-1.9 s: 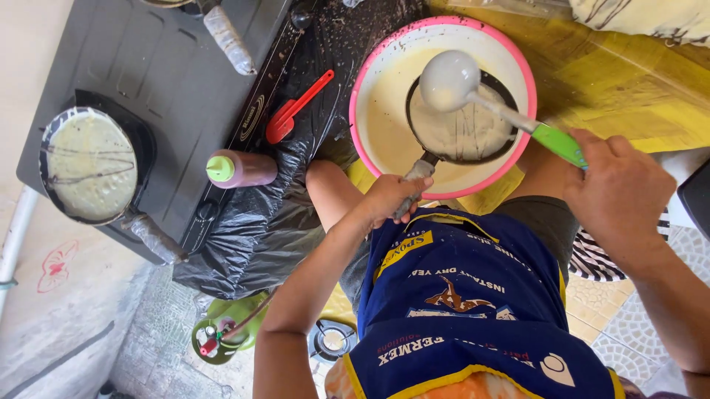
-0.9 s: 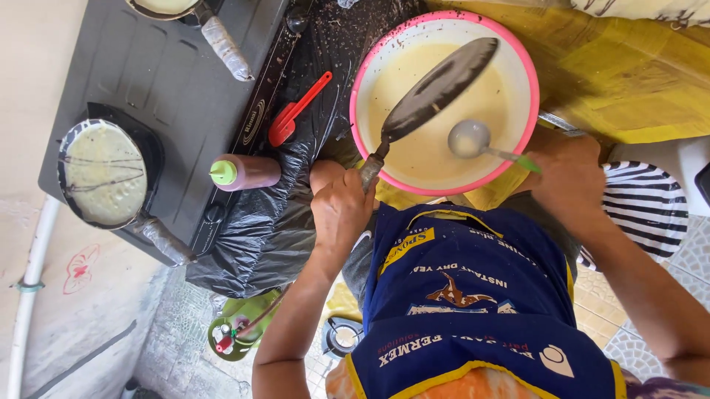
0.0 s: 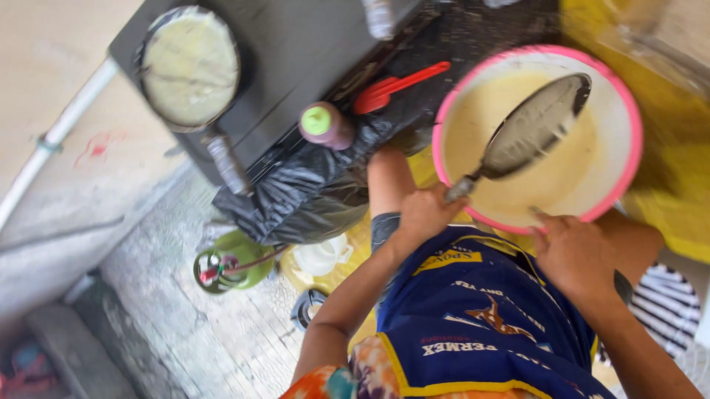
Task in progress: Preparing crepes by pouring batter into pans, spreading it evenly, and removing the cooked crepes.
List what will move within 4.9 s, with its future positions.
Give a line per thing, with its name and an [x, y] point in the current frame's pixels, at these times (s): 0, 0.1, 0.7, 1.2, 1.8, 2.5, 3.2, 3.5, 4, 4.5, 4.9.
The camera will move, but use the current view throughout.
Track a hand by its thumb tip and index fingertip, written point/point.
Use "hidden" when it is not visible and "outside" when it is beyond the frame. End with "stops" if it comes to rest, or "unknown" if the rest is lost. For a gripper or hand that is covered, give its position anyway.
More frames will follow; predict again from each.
small black frying pan with wrapped handle: [536, 125] [529, 138] [383, 38] [189, 63] stops
small black frying pan with wrapped handle: [189, 68] [189, 68] [131, 58] outside outside outside outside [432, 8] [156, 176] [487, 151] [549, 171]
ladle with green handle: [538, 214] [555, 229] stops
squeeze bottle of chocolate sauce with green cap: [327, 125] [327, 125] [327, 125] [327, 125] [327, 125] [327, 125] [327, 125] [327, 125] [319, 130] [552, 208] [645, 227]
left hand: [466, 200]/[447, 200] [459, 228]/[457, 218] [327, 175]/[331, 180] [220, 131]/[241, 142] [266, 174]/[308, 178] [363, 182]/[383, 197] [451, 184]/[457, 181] [532, 202]/[510, 161] [265, 268]/[269, 266] [433, 238]/[427, 249] [481, 251]/[467, 260]
right hand: [530, 236]/[536, 219] [420, 237]/[412, 220] [145, 135]/[160, 142] [432, 114]/[405, 108] outside outside outside [543, 144]/[490, 169] [296, 156]/[309, 117] [506, 222]/[539, 185] [593, 222]/[640, 186]

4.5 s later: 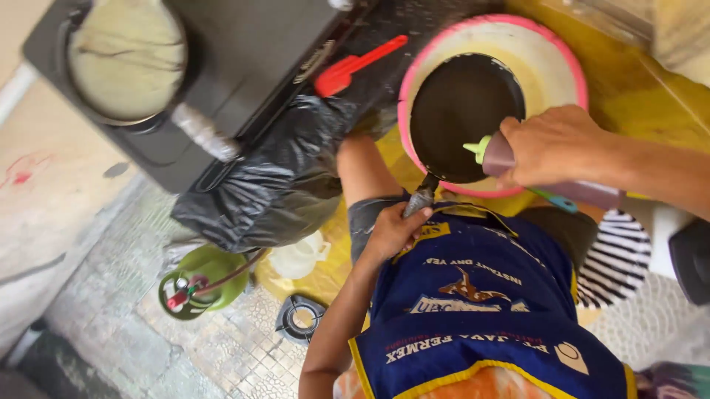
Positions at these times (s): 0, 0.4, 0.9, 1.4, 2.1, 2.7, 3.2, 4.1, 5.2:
small black frying pan with wrapped handle: [467, 119] [540, 128] [356, 55] [207, 67] [499, 86] [541, 71] [513, 59] [602, 100] [626, 76]
ladle with green handle: [555, 199] [555, 199] [555, 199] [555, 199] [595, 139] [598, 110] [614, 68] [620, 107] [541, 176]
squeeze bottle of chocolate sauce with green cap: [538, 166] [622, 174] [508, 95] [409, 103] [300, 111] stops
left hand: [427, 212]/[421, 225] [477, 217]/[463, 229] [369, 203]/[365, 203] [326, 236]/[321, 228] [431, 170]/[419, 188] [459, 138]/[446, 162] [438, 163]/[448, 179] [489, 180]/[478, 194] [473, 158]/[444, 160]
right hand: [499, 184]/[525, 142] [578, 173]/[616, 133] [493, 103]/[509, 49] [329, 150]/[324, 86] [647, 159]/[649, 162] [644, 152]/[651, 125] [655, 125]/[678, 91] [647, 157]/[675, 133] [557, 191]/[552, 197]

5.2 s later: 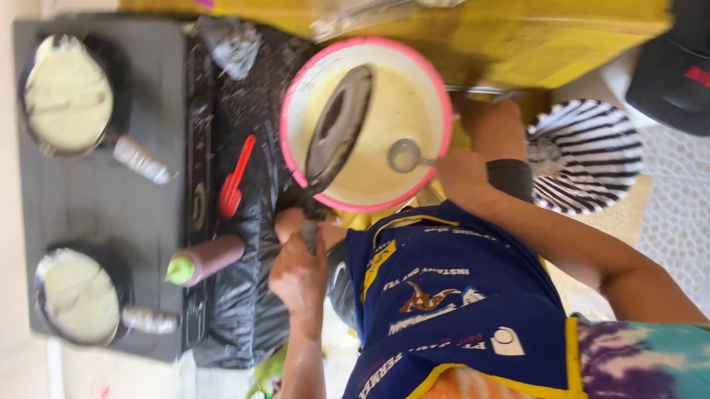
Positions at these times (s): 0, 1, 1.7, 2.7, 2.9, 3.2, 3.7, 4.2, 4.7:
small black frying pan with wrapped handle: [338, 127] [315, 167] [21, 86] [128, 167] stops
small black frying pan with wrapped handle: [68, 96] [79, 105] outside outside outside [110, 151] [120, 361] [256, 207] [335, 160]
squeeze bottle of chocolate sauce with green cap: [207, 259] [207, 259] [207, 259] [207, 259] [207, 259] [207, 259] [192, 266] [329, 178] [432, 154]
left hand: [322, 227]/[303, 242] [337, 238]/[348, 247] [111, 138]/[141, 139] [270, 208]/[308, 197] [288, 180]/[304, 161] [309, 212]/[266, 192] [237, 398]/[238, 394] [297, 304]/[303, 303] [350, 262]/[353, 267]
right hand: [448, 165]/[449, 172] [103, 150]/[132, 166] [352, 78]/[327, 80] outside outside [273, 175]/[263, 224] [196, 299]/[161, 259] [304, 224]/[294, 161] [411, 190]/[417, 140]

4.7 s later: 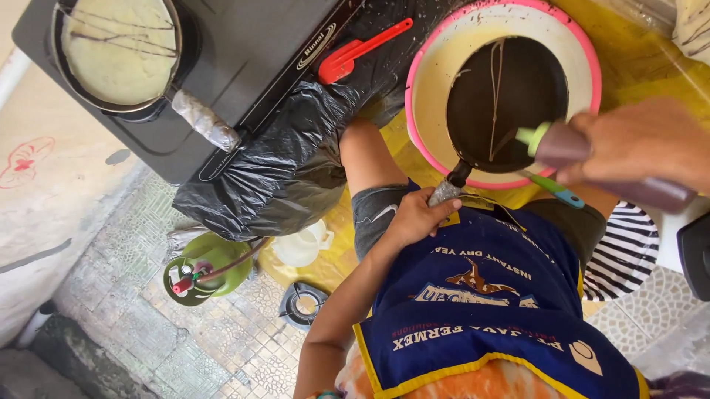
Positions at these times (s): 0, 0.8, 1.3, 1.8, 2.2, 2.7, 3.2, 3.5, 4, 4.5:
small black frying pan with wrapped handle: [507, 104] [168, 37] [408, 56] [454, 70] [477, 59] [468, 44] [480, 28] [531, 4] [541, 94] [587, 56]
ladle with green handle: [544, 184] hidden hidden [572, 117] [580, 118] [580, 71] [605, 55] [607, 79] [585, 92] [654, 70]
squeeze bottle of chocolate sauce with green cap: [599, 161] [304, 109] [290, 99] stops
left hand: [457, 204]/[448, 212] [278, 199]/[269, 208] [393, 184]/[383, 188] [419, 158]/[407, 169] [428, 133]/[405, 131] [424, 112]/[419, 135] [445, 155]/[450, 160] [474, 127]/[478, 149] [494, 148]/[472, 166] [496, 168]/[489, 170]
right hand: [562, 179]/[596, 139] [281, 149]/[286, 90] [493, 161]/[505, 132] [619, 129]/[621, 134] [650, 159]/[661, 138] [644, 133]/[657, 94] [686, 131]/[707, 81] [693, 153]/[709, 107] [644, 148]/[664, 117] outside

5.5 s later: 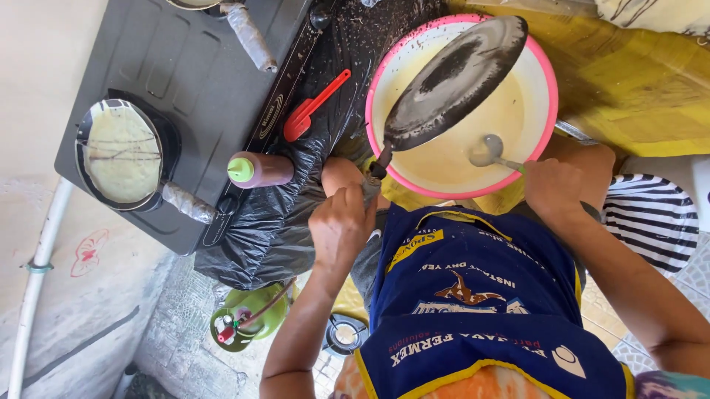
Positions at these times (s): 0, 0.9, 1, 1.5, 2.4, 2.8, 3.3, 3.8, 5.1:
small black frying pan with wrapped handle: [121, 154] [121, 154] [121, 154] [35, 191] outside outside outside [151, 259] [488, 145]
small black frying pan with wrapped handle: [455, 83] [412, 135] [409, 143] [209, 108] [131, 167] stops
ladle with green handle: [508, 163] [528, 186] stops
squeeze bottle of chocolate sauce with green cap: [262, 170] [262, 170] [262, 170] [262, 170] [262, 170] [262, 170] [262, 170] [262, 170] [617, 177]
left hand: [370, 194]/[357, 195] [373, 205]/[366, 211] [352, 210]/[349, 215] [254, 234]/[263, 235] [170, 255]/[210, 231] [254, 263]/[303, 259] [424, 168]/[421, 150] [268, 335]/[263, 329] [446, 234]/[442, 246]
right hand: [534, 175]/[538, 181] [269, 253]/[268, 230] [187, 243]/[214, 213] [76, 259]/[85, 267] [619, 57]/[606, 33] outside [544, 3]/[508, 46] [284, 225]/[262, 182] [569, 192]/[618, 157]

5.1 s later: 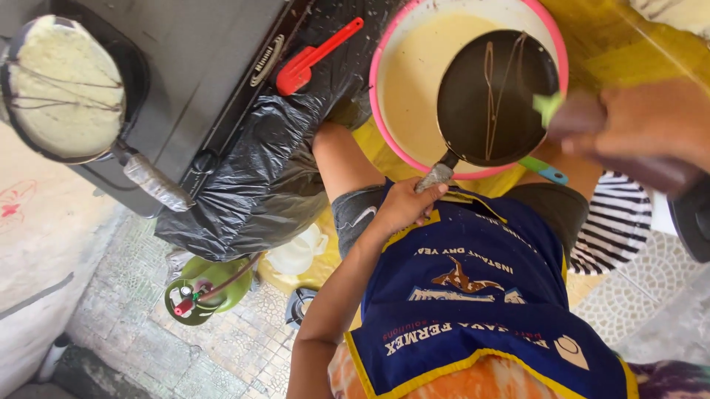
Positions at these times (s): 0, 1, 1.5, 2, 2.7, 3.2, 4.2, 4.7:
small black frying pan with wrapped handle: [497, 98] [226, 44] [429, 76] [445, 45] [422, 27] outside [512, 40] [474, 42]
ladle with green handle: [536, 166] [536, 166] [535, 110] [552, 93] outside [558, 37] [612, 21] [606, 27]
squeeze bottle of chocolate sauce with green cap: [616, 142] [384, 109] [263, 92] stops
left hand: [444, 187]/[436, 200] [296, 225]/[298, 217] [395, 162]/[385, 184] [397, 126]/[375, 133] [372, 113]/[381, 140] [418, 130]/[421, 130] [445, 151]/[435, 161] [421, 142]/[407, 150]
right hand: [571, 153]/[619, 123] [333, 128]/[337, 98] [568, 125]/[575, 130] [618, 130]/[623, 103] [621, 58]/[625, 18] [655, 109]/[659, 64] [668, 109]/[686, 63] [652, 100]/[679, 68]

